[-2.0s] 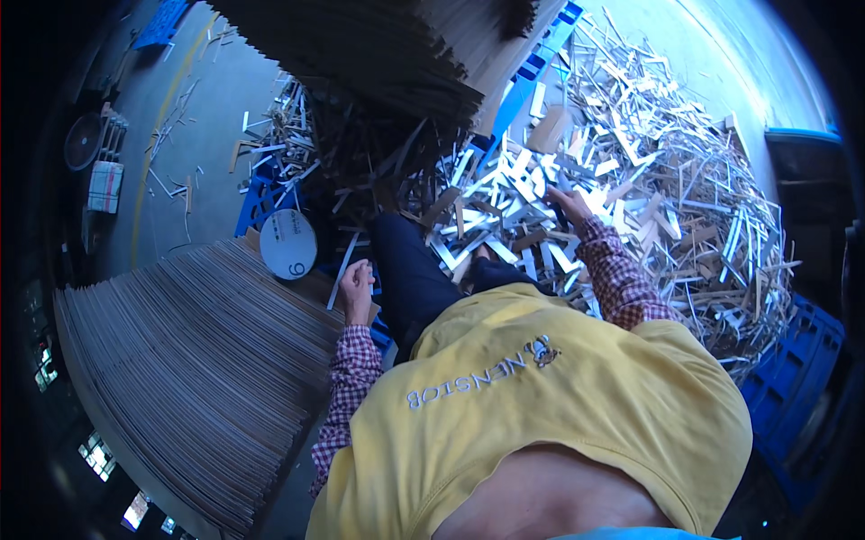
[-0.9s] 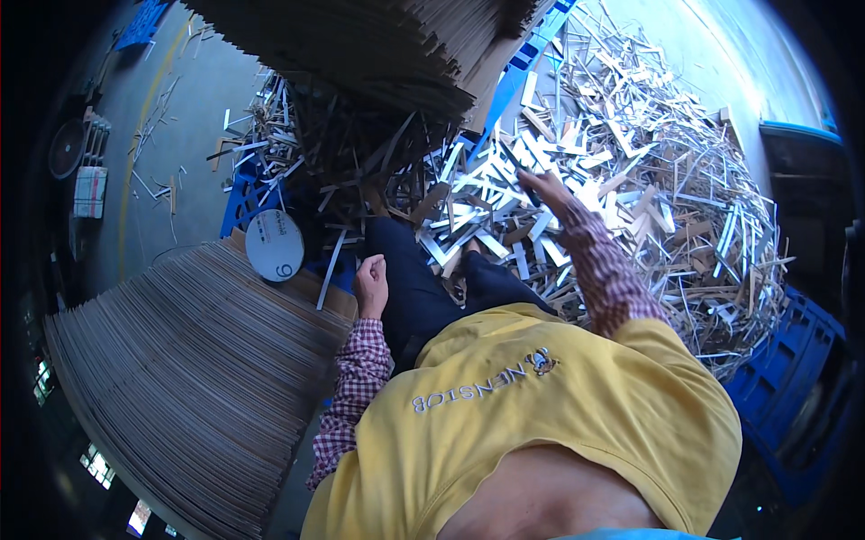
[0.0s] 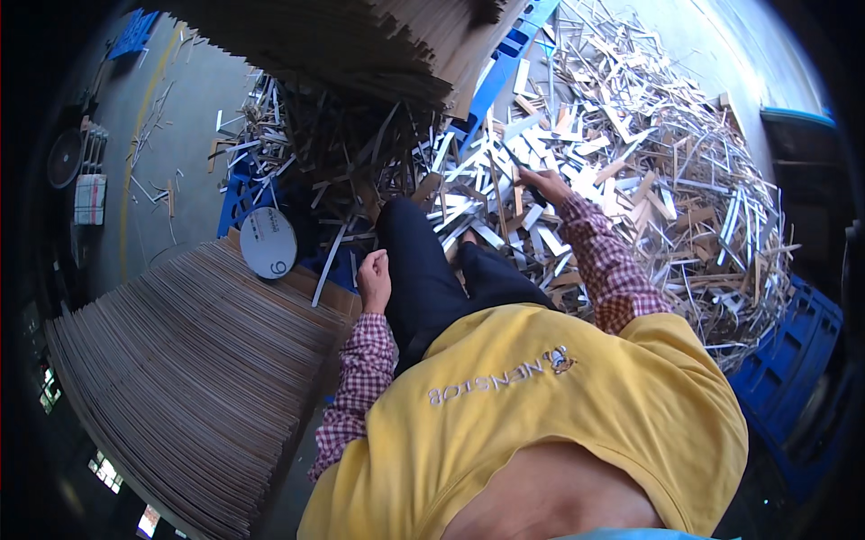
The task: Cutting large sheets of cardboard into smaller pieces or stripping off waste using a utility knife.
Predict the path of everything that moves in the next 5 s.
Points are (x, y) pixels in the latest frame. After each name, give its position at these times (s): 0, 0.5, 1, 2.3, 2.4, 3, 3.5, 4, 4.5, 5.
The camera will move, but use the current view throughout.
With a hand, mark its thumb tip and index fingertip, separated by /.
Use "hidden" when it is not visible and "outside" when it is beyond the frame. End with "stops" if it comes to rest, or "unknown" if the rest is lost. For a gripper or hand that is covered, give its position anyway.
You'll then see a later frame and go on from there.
dark-handled long-nose pliers: (523, 171) (536, 159) (529, 174) (489, 142) (480, 135) (496, 172) (508, 178) (521, 171) (477, 119) (474, 111)
wide brown cardboard offcut: hidden (522, 83) (544, 120) hidden hidden hidden hidden hidden hidden hidden
left hand: (388, 255)/(387, 251) (406, 273)/(404, 272) (398, 278)/(399, 277) (424, 282)/(421, 280) (429, 271)/(426, 269) (457, 277)/(453, 269) (446, 266)/(444, 259) (414, 137)/(382, 118) (433, 129)/(401, 101) (428, 115)/(417, 110)
right hand: (517, 166)/(515, 181) (522, 153)/(520, 165) (515, 166)/(513, 182) (485, 151)/(483, 160) (478, 144)/(476, 154) (495, 176)/(498, 187) (509, 178)/(507, 191) (521, 180)/(518, 183) (488, 124)/(479, 139) (481, 118)/(476, 125)

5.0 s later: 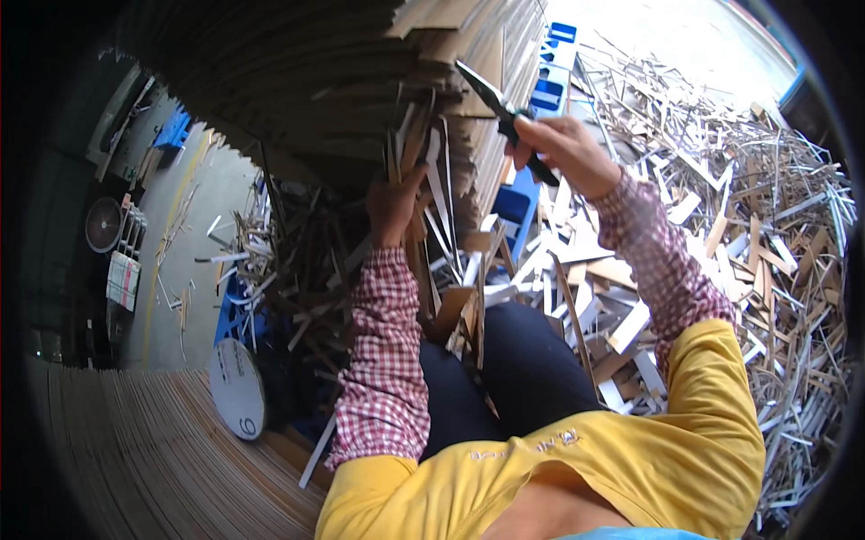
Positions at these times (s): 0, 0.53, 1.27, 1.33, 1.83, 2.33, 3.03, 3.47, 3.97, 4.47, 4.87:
dark-handled long-nose pliers: (507, 119) (379, 163) (560, 220) (537, 202) (469, 244) (486, 231) (487, 289) (511, 218) (496, 143) (509, 139) (555, 158)
bunch of long cardboard waste strips: (423, 189) (487, 232) (498, 303) (498, 303) (480, 333) (502, 336) (504, 336) (487, 309) (485, 271) stops
left hand: (432, 174)/(417, 175) (505, 208)/(496, 218) (433, 222)/(415, 219) (460, 239)/(450, 237) (397, 214)/(380, 202) (410, 227)/(404, 231) (489, 309)/(483, 308) (402, 290)/(399, 281) (376, 298)/(371, 291) stops
right hand: (522, 124)/(518, 156) (409, 185)/(419, 160) (557, 246)/(557, 237) (528, 230)/(528, 217) (478, 257)/(492, 254) (493, 247)/(494, 236) (489, 299)/(490, 284) (509, 242)/(506, 233) (506, 157)/(508, 186) (518, 156)/(513, 181) (560, 173)/(554, 191)

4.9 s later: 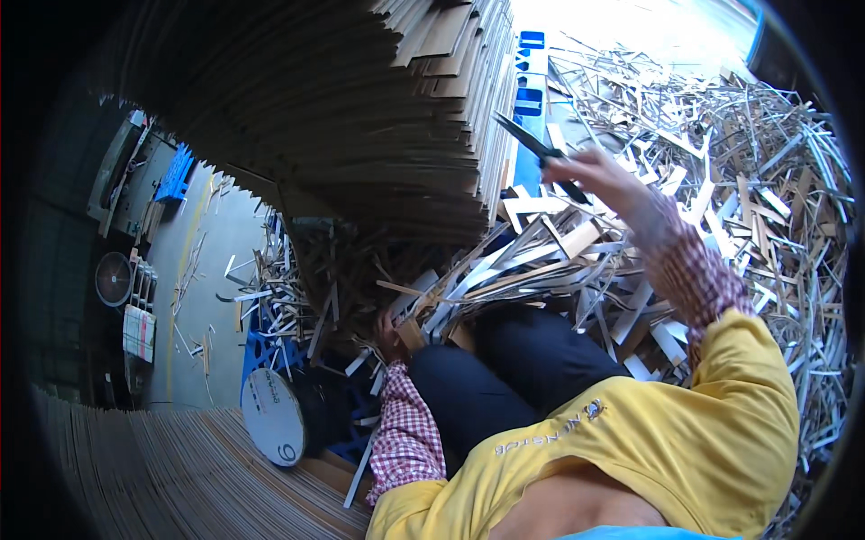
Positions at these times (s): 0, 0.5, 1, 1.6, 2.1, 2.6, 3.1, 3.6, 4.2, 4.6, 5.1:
dark-handled long-nose pliers: (543, 153) (549, 146) (481, 111) (507, 116) (390, 94) (378, 91) (491, 215) (503, 96) (502, 102) (598, 213) (328, 112)
left hand: (397, 318)/(390, 309) (402, 318)/(394, 306) (393, 310)/(383, 298) (404, 322)/(396, 313) (403, 323)/(397, 318) (402, 324)/(398, 320) (397, 333)/(392, 328) (398, 321)/(393, 315) (400, 322)/(391, 317) (396, 325)/(392, 319) (408, 323)/(399, 317)
right hand: (549, 163)/(548, 182) (555, 156)/(556, 176) (481, 125)/(492, 145) (514, 125)/(518, 149) (388, 76)/(410, 107) (377, 74)/(399, 101) (498, 225)/(505, 230) (519, 92)/(519, 123) (514, 102)/(508, 129) (595, 224)/(598, 238) (313, 107)/(333, 132)

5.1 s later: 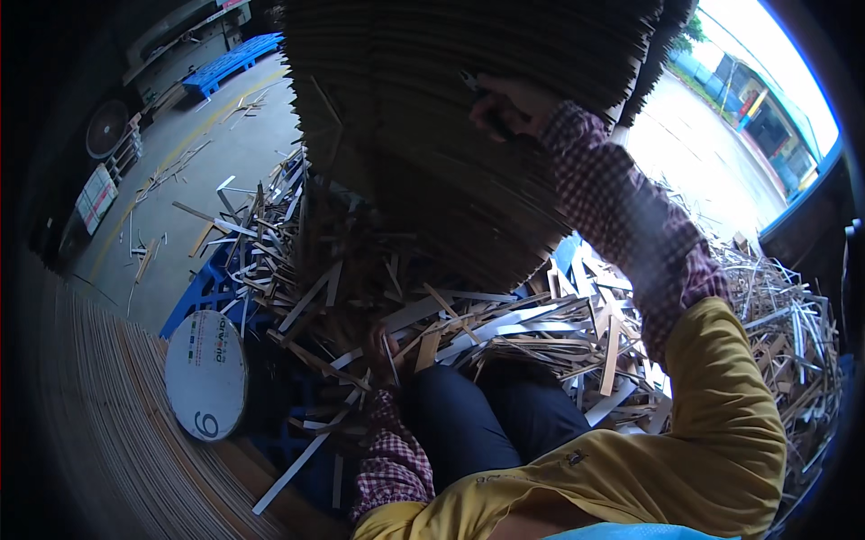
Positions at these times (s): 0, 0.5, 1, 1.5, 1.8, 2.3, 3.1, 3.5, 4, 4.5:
dark-handled long-nose pliers: (484, 97) (470, 91) (431, 169) (606, 204) (607, 207) (590, 188) (628, 250) (595, 228) (597, 235) (628, 317)
left hand: (389, 340)/(383, 330) (392, 339)/(385, 328) (387, 335)/(381, 325) (384, 340)/(379, 328) (379, 339)/(374, 327) (385, 338)/(380, 327) (382, 344)/(374, 329) (383, 339)/(374, 324) (376, 322)/(368, 307) (378, 346)/(371, 332)
right hand: (475, 82)/(472, 117) (462, 68)/(465, 98) (443, 162)/(453, 184) (610, 227)/(605, 232) (609, 224)/(605, 229) (596, 186)/(589, 202) (625, 267)/(618, 285) (599, 232)/(584, 255) (602, 244)/(588, 260) (634, 328)/(622, 337)

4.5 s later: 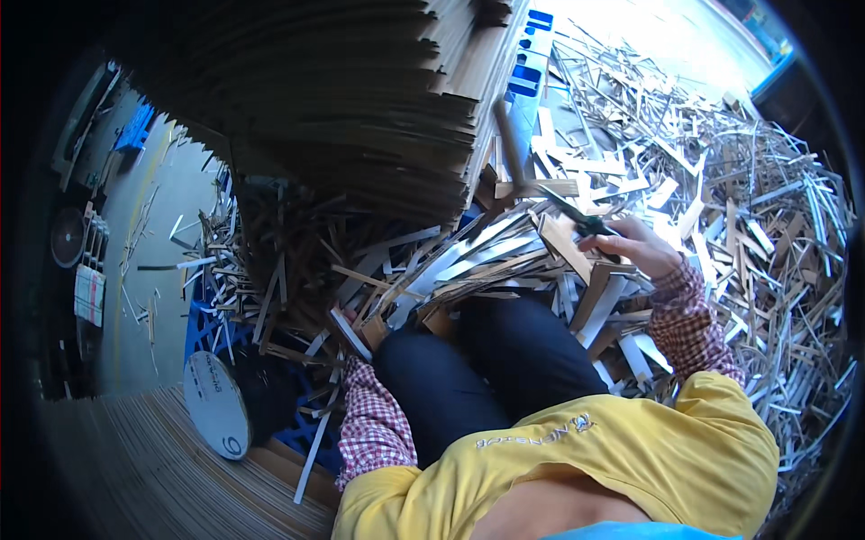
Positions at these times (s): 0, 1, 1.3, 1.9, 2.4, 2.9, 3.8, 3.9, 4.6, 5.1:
dark-handled long-nose pliers: (588, 224) (523, 140) (459, 133) (475, 119) (630, 205) (432, 138) (416, 107) (407, 111) (547, 197) (575, 229)
left hand: (349, 313)/(337, 302) (354, 304)/(341, 294) (357, 306)/(344, 298) (364, 305)/(354, 294) (364, 301)/(352, 292) (359, 297)/(349, 289) (361, 298)/(348, 291) (363, 298)/(351, 290) (347, 311)/(348, 299) (344, 307)/(331, 304)
right hand: (596, 238)/(588, 248) (525, 165)/(523, 175) (467, 143)/(468, 160) (475, 138)/(480, 143) (621, 222)/(627, 234) (408, 114)/(422, 136) (397, 90)/(405, 113) (390, 99)/(399, 120) (557, 218)/(554, 227) (569, 225)/(574, 240)

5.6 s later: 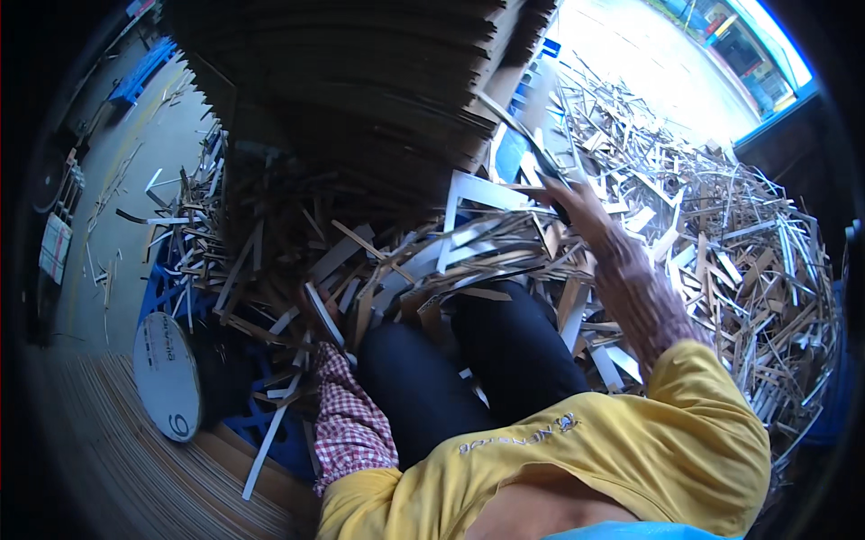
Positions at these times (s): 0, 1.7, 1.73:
dark-handled long-nose pliers: (547, 169) (505, 161) (513, 155)
right hand: (551, 182)/(550, 203) (510, 167)/(505, 189) (514, 167)/(513, 188)

